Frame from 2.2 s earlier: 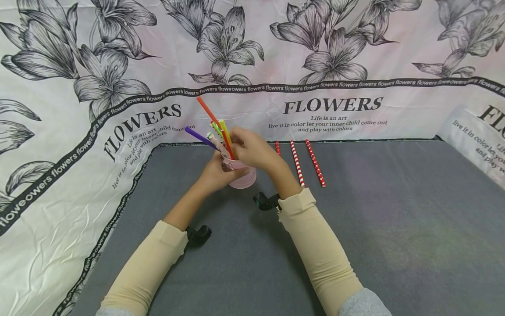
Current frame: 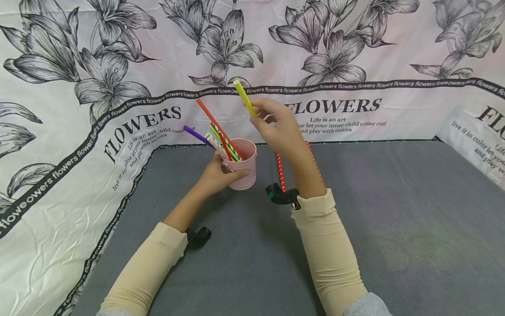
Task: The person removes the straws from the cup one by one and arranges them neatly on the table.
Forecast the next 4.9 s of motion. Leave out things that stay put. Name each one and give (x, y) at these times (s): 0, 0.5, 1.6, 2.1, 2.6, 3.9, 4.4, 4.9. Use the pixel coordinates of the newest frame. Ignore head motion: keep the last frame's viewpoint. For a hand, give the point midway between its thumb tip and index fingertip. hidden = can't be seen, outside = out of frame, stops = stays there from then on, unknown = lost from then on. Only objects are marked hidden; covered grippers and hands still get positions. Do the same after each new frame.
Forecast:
yellow straw: (252, 111) (260, 108) (326, 116) (338, 124) (338, 139) (329, 161) stops
right hand: (253, 113) (261, 104) (326, 109) (341, 118) (341, 134) (329, 155) (330, 155) (333, 136)

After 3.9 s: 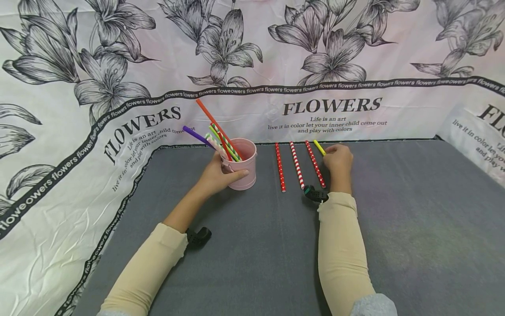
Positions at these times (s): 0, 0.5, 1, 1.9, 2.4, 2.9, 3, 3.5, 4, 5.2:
green and white striped straw: hidden hidden hidden (224, 146) (222, 144) (222, 143) (222, 143) (225, 140) (228, 135) (241, 109)
right hand: (330, 155) (330, 154) (333, 135) (240, 148) (232, 155) (234, 158) (234, 158) (236, 159) (234, 148) (242, 112)

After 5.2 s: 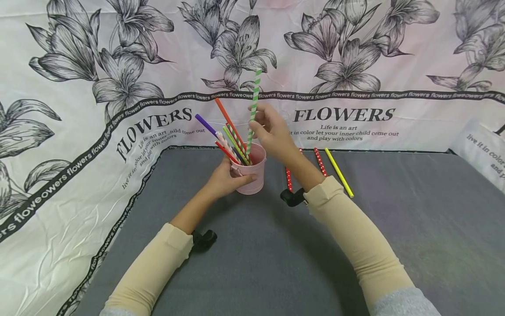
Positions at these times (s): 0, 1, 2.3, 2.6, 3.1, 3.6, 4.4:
green and white striped straw: (253, 114) (283, 139) (329, 161) (339, 166) (354, 171) (364, 174) (354, 172)
right hand: (254, 117) (283, 135) (328, 155) (337, 158) (350, 164) (361, 168) (352, 168)

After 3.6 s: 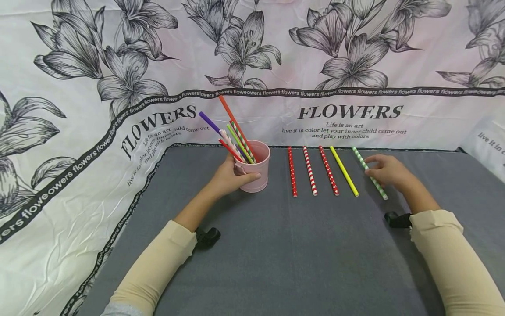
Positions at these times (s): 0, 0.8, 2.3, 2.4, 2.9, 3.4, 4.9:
green and white striped straw: (370, 173) (360, 170) stops
right hand: (367, 167) (358, 166) (338, 160) (332, 160) (295, 155) (262, 153) (246, 159)

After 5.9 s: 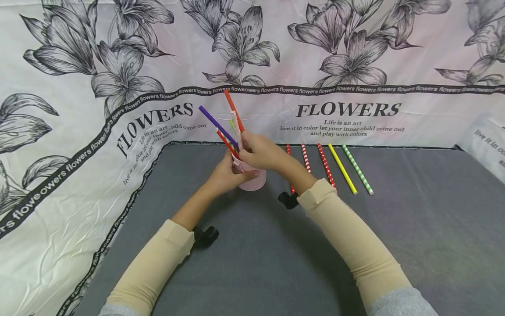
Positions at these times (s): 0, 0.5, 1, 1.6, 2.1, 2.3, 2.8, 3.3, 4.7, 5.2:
pale pink patterned straw: (238, 136) (245, 130) (252, 121) (254, 116) (256, 110) (253, 118) (262, 131) (274, 141) (322, 146) (338, 148)
right hand: (244, 149) (248, 145) (252, 131) (255, 127) (260, 121) (260, 128) (267, 138) (278, 147) (324, 148) (339, 150)

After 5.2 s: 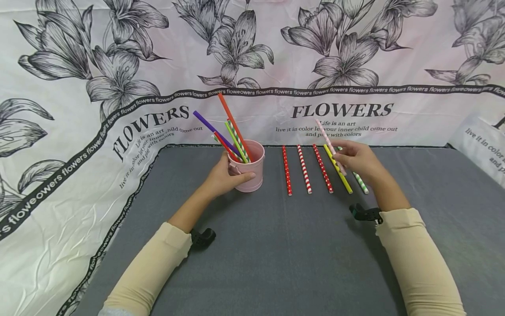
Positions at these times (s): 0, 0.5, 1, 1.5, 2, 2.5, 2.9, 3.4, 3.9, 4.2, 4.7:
pale pink patterned straw: (331, 147) (348, 150) (358, 157) (367, 163) (368, 169) stops
right hand: (334, 150) (350, 153) (360, 159) (370, 165) (372, 173) (372, 169) (350, 150) (283, 138) (253, 147) (246, 150) (247, 149)

